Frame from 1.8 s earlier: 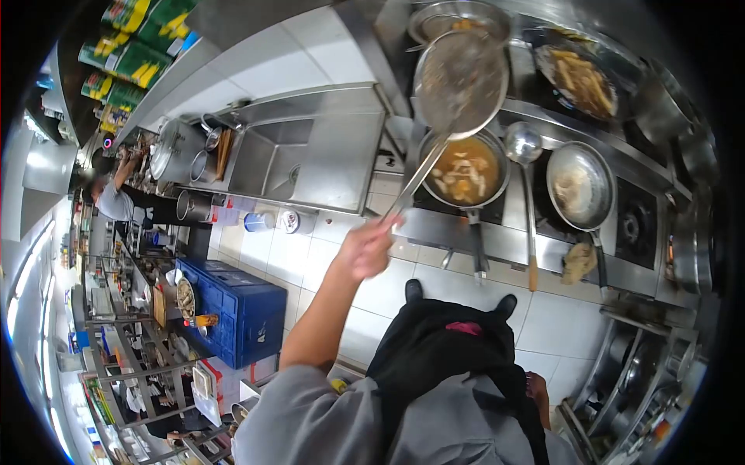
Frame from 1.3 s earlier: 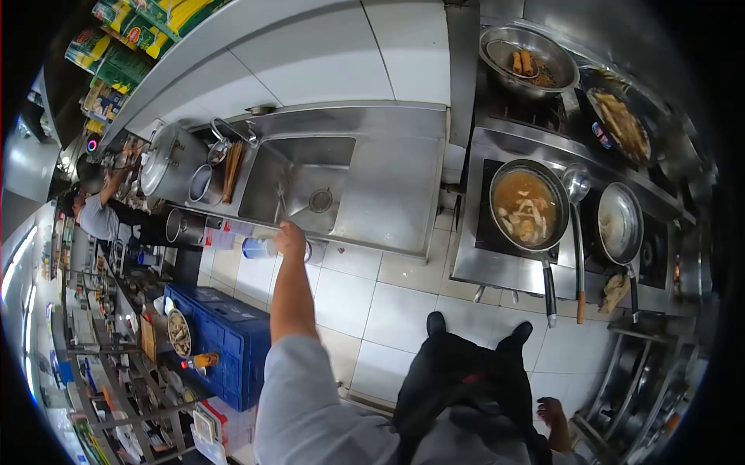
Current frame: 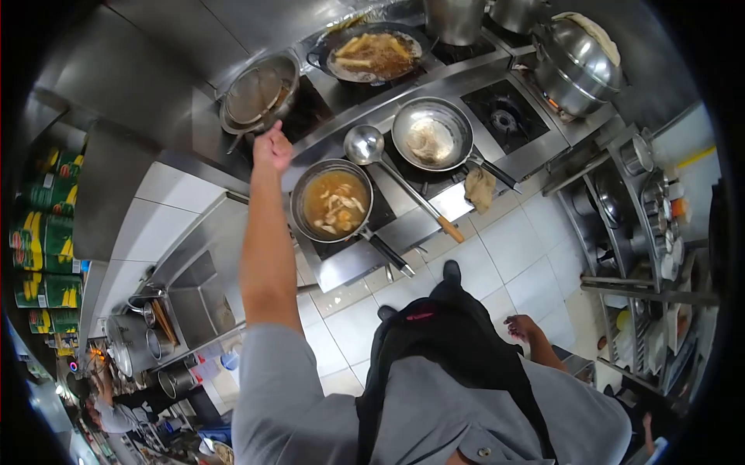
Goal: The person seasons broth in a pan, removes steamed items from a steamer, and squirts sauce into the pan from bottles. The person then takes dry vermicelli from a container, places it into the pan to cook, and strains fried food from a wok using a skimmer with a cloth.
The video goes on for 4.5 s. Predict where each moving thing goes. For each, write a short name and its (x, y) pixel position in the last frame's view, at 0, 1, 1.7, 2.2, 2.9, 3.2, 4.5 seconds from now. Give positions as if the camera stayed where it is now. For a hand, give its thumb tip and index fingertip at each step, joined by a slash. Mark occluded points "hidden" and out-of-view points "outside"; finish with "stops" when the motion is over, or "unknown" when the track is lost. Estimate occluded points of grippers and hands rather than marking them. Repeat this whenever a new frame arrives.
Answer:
long steel ladle with wooden handle: (396, 176) (377, 166) (628, 160) (659, 177) (670, 205) (670, 204) hidden
small metal seasoning spoon: hidden hidden (669, 226) (671, 236) (682, 243) (676, 244) hidden
left hand: (269, 121)/(278, 123) (418, 207)/(411, 205) (640, 210)/(633, 203) (670, 211)/(663, 206) (676, 212)/(670, 212) (675, 215)/(670, 214) unknown
right hand: (507, 319)/(505, 325) (565, 292)/(560, 295) (671, 231)/(668, 231) (673, 235)/(668, 233) (686, 249)/(681, 248) (680, 250)/(675, 248) unknown

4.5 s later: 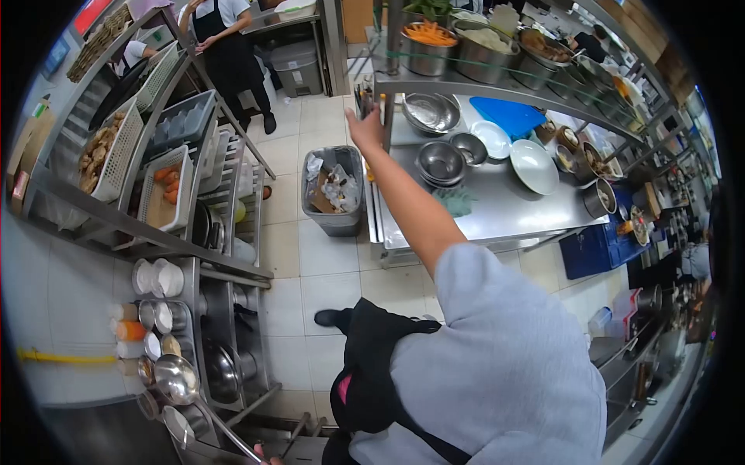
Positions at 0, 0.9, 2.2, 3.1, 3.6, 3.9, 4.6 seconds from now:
long steel ladle with wooden handle: hidden outside (529, 455) stops
metal tongs: (362, 99) hidden outside outside outside outside hidden

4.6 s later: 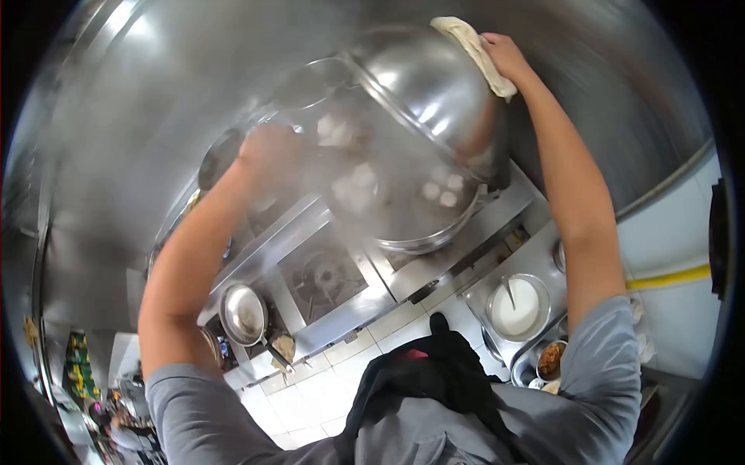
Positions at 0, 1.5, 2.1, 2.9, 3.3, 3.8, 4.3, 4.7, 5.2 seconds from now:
metal tongs: hidden outside (230, 427) (358, 213) (360, 191) (363, 162) (365, 132) (187, 311) outside
domed steel steamer lid: (428, 99) (357, 252) (397, 182) (427, 98) (431, 86) (431, 85) (436, 84) (384, 169) (399, 174)
cream cloth: (477, 53) hidden (372, 140) (477, 56) (489, 50) (491, 53) (498, 58) (391, 113) hidden
bamboo basket of dumplings: (356, 188) outside hidden hidden hidden hidden hidden hidden hidden
bamboo basket of dumplings: (338, 131) outside hidden hidden hidden hidden hidden hidden outside
bamboo basket of dumplings: (442, 188) (442, 188) (442, 188) (442, 188) (442, 188) (442, 188) (398, 172) (246, 317) outside
bamboo basket of dumplings: hidden hidden hidden hidden (426, 142) (408, 129) (388, 115) (202, 262) outside
left hand: (298, 167)/(292, 160) outside (232, 444)/(225, 444) (356, 233)/(333, 227) (416, 170)/(395, 167) (431, 139)/(450, 116) (356, 144)/(339, 131) (183, 329)/(165, 322) outside
right hand: (472, 38)/(472, 43) (322, 206)/(305, 185) (389, 130)/(385, 99) (468, 39)/(467, 48) (481, 32)/(474, 39) (480, 34)/(473, 39) (482, 32)/(475, 38) (382, 96)/(387, 76) (335, 151)/(335, 135)

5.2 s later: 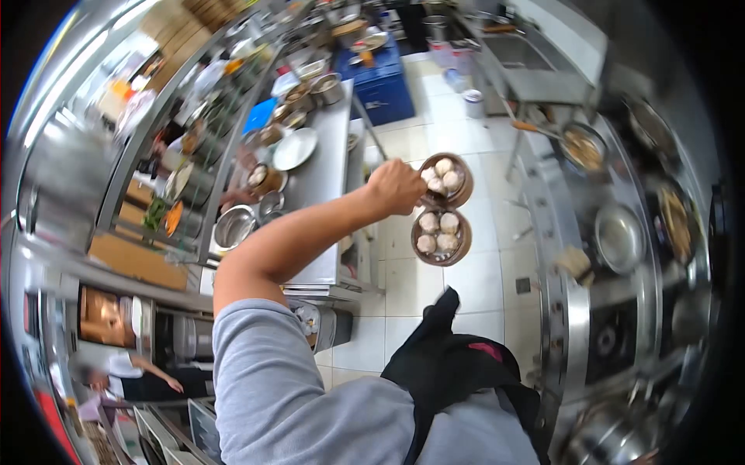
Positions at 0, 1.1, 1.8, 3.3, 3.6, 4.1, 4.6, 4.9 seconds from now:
long steel ladle with wooden handle: (549, 135) hidden hidden hidden hidden hidden (560, 138) (570, 144)
metal tongs: (432, 202) (271, 163) (169, 288) hidden hidden hidden hidden hidden
bamboo basket of dumplings: (440, 236) (310, 181) (310, 181) hidden hidden hidden hidden hidden
bamboo basket of dumplings: (445, 180) (284, 183) (284, 183) hidden hidden hidden hidden hidden
left hand: (413, 202)/(402, 195) (274, 165)/(264, 174) (160, 287)/(172, 280) unknown

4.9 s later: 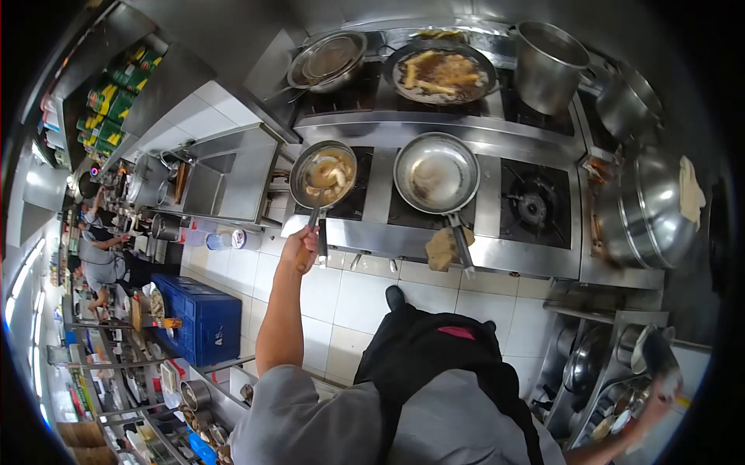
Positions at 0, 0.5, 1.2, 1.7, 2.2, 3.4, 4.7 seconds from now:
long steel ladle with wooden handle: (317, 209) (300, 208) (294, 205) (281, 207) stops
squeeze bottle of dark sauce: (660, 355) (368, 235) (351, 220) (347, 201) (353, 200) (339, 217) (354, 229)
left hand: (307, 225)/(313, 229) (292, 253)/(291, 245) (288, 251)/(291, 243) (279, 256)/(275, 243) (279, 246)/(284, 240) (286, 252)/(289, 243) (288, 257)/(288, 250)
right hand: (664, 379)/(678, 377) (375, 245)/(380, 220) (343, 233)/(348, 208) (337, 210)/(342, 190) (339, 204)/(349, 195) (322, 209)/(333, 218) (342, 237)/(352, 215)

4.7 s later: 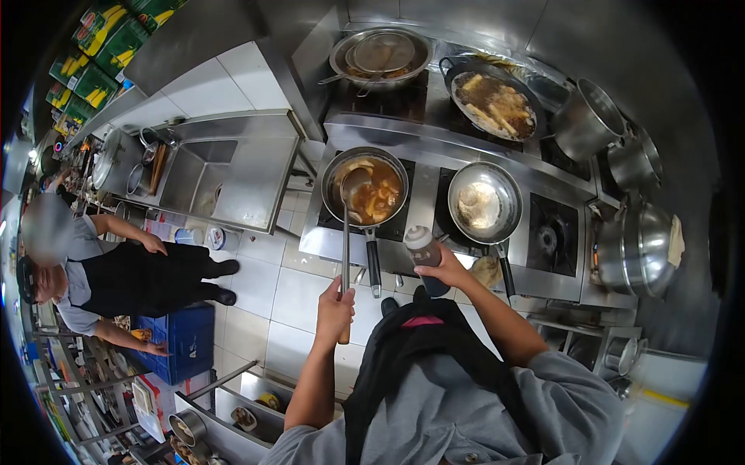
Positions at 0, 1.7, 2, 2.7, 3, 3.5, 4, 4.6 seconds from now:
long steel ladle with wooden handle: (346, 230) hidden hidden (449, 276) (387, 259) (368, 220) (335, 223) (343, 231)
squeeze bottle of yellowish liquid: hidden (642, 391) (642, 391) (659, 383) (667, 379) (588, 297) (399, 246) (404, 245)

